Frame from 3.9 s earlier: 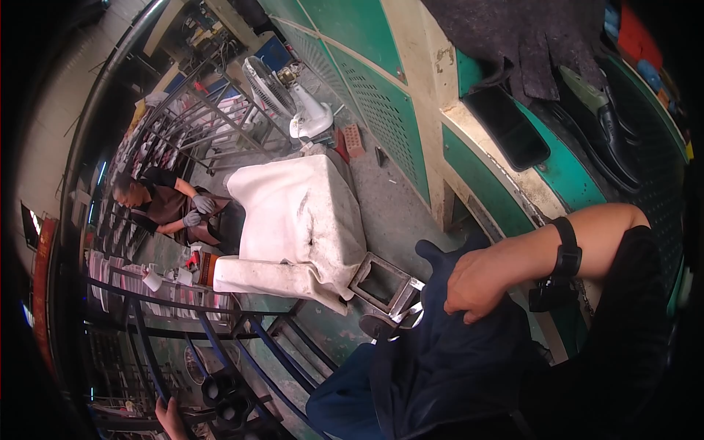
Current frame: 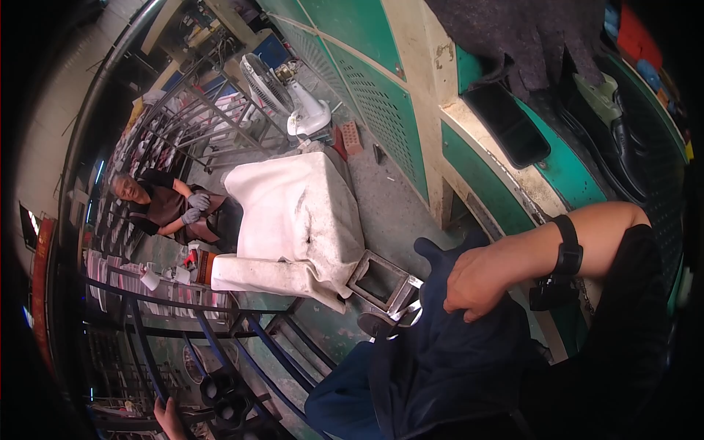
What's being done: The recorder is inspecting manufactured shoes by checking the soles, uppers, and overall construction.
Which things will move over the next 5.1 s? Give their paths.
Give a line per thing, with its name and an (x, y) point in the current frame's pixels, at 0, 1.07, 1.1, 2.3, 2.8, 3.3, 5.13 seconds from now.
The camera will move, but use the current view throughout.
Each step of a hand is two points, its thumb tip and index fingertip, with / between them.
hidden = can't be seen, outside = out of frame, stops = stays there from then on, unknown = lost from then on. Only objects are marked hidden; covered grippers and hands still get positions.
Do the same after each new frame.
right hand: (470, 319)/(456, 307) (470, 320)/(454, 307) (470, 319)/(454, 307) (475, 313)/(459, 301) (475, 313)/(459, 298) (476, 309)/(461, 293) (474, 310)/(460, 292)

